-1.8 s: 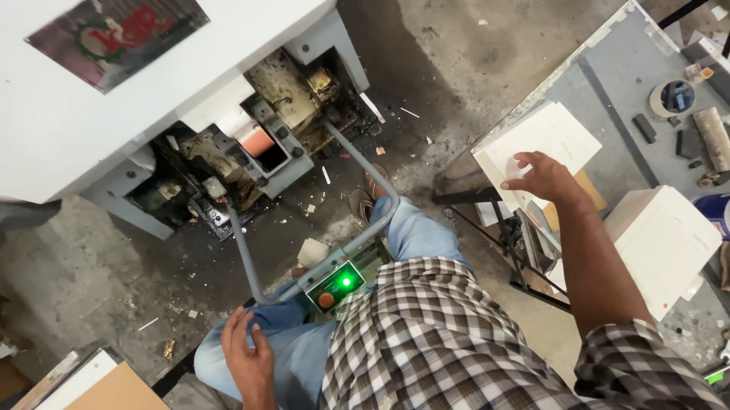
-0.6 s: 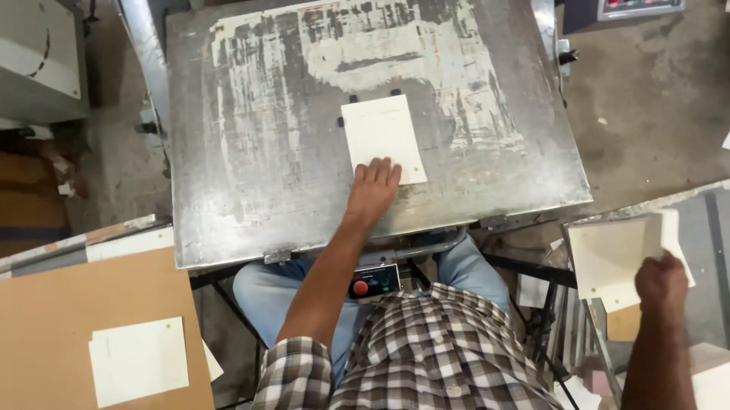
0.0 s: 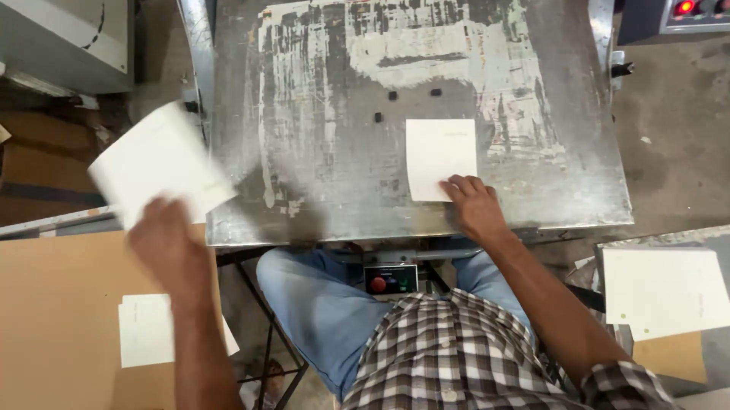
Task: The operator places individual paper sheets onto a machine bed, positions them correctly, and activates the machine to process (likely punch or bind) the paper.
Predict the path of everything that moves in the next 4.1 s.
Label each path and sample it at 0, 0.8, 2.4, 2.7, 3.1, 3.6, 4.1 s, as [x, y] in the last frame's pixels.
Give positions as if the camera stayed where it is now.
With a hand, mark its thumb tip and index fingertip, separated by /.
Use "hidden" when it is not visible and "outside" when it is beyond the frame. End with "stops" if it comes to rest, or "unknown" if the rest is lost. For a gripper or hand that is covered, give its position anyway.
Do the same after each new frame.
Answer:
white paper sheet: [162, 166] [152, 336] hidden hidden hidden [172, 330] [172, 330]
white paper sheet: [441, 158] [413, 138] hidden hidden hidden [419, 132] [388, 139]
white paper sheet: [673, 292] [673, 292] [673, 292] [671, 270] [668, 271] [685, 283] [586, 134]
left hand: [176, 221]/[181, 212] [207, 341]/[193, 333] unknown
right hand: [455, 211]/[443, 184] [434, 179]/[418, 164] [590, 276]/[625, 266] [598, 279]/[619, 265] [591, 279]/[615, 266] [664, 297]/[662, 300] [584, 202]/[581, 190]

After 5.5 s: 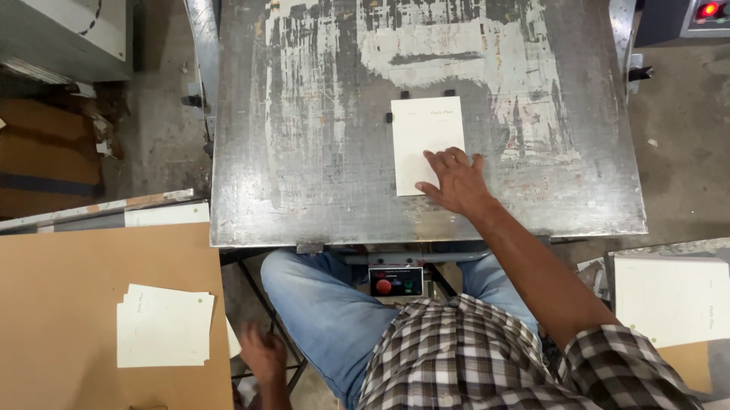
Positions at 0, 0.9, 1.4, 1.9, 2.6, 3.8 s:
white paper sheet: [429, 145] hidden hidden hidden [439, 115] [158, 335]
white paper sheet: [673, 301] [673, 301] [673, 301] [697, 288] outside [433, 142]
right hand: [420, 188]/[430, 155] [498, 186]/[503, 173] [599, 287]/[636, 281] [613, 291]/[631, 279] outside [453, 184]/[440, 167]

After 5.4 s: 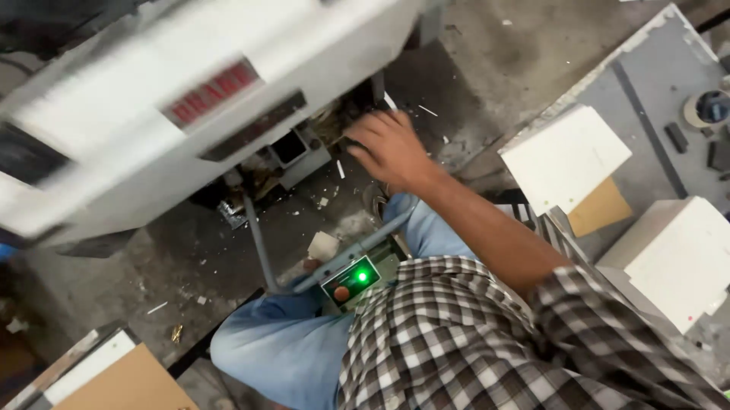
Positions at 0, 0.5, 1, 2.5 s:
white paper sheet: [567, 158] [567, 158] [572, 161] [585, 128]
right hand: [357, 152]/[354, 133] [513, 195]/[541, 171] [519, 197]/[540, 172] [580, 164]/[573, 159]

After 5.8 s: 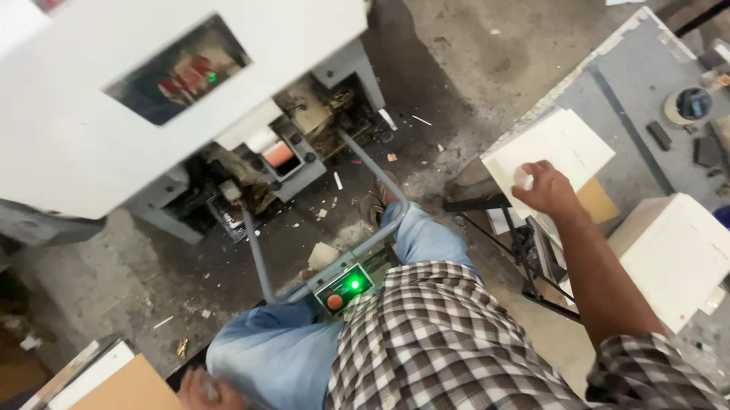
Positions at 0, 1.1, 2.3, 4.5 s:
white paper sheet: hidden [229, 182] outside outside
white paper sheet: [551, 157] hidden [279, 165] hidden
white paper sheet: hidden [553, 172] [553, 172] [546, 152]
left hand: [214, 377]/[199, 371] [244, 198]/[254, 178] outside [226, 393]/[214, 386]
right hand: [515, 190]/[525, 167] [461, 137]/[454, 118] [322, 191]/[301, 182] [508, 193]/[521, 163]

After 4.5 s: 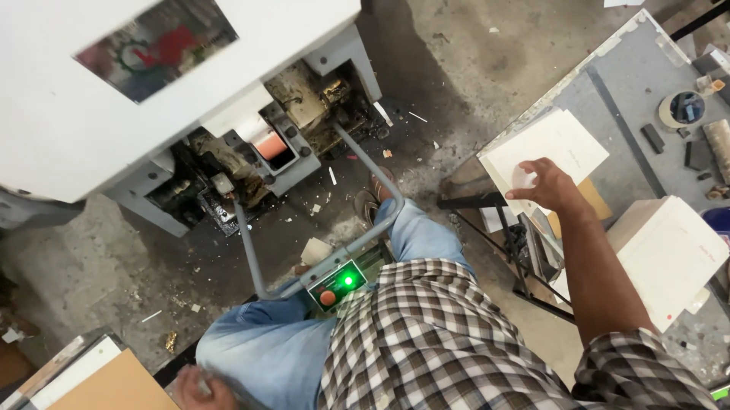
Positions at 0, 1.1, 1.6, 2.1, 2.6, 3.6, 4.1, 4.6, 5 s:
white paper sheet: hidden [246, 166] outside outside stops
white paper sheet: [547, 157] [551, 89] [302, 163] [275, 160] [280, 161] hidden hidden hidden [192, 63]
white paper sheet: hidden [542, 174] [542, 174] [542, 174] [542, 174] [542, 174] [542, 174] [547, 160] [558, 163]
left hand: [216, 395]/[204, 387] [279, 188]/[280, 169] outside/[29, 406] outside [262, 407]/[239, 400] [307, 395]/[293, 394] unknown
right hand: [508, 197]/[521, 167] [561, 125]/[559, 117] [346, 192]/[324, 179] [321, 186]/[299, 176] [322, 192]/[297, 179] [194, 118]/[168, 77] [468, 190]/[485, 163] [510, 198]/[523, 176] [524, 196]/[537, 176]

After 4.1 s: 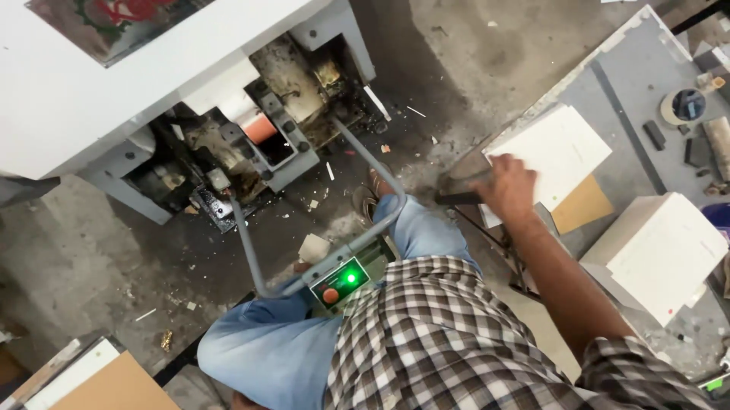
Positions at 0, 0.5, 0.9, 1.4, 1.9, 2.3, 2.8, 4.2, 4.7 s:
white paper sheet: hidden hidden [191, 59] [282, 158] [271, 157] [5, 368] outside hidden hidden
white paper sheet: [550, 156] [548, 156] [558, 159] [564, 162] [503, 84] [299, 175] [259, 169] hidden hidden
right hand: [470, 186]/[487, 159] [511, 194]/[522, 172] [524, 192]/[535, 171] [555, 180]/[551, 172] [525, 127]/[521, 111] [360, 194]/[334, 183] [324, 184]/[301, 175] [392, 184]/[393, 176] [513, 190]/[537, 164]

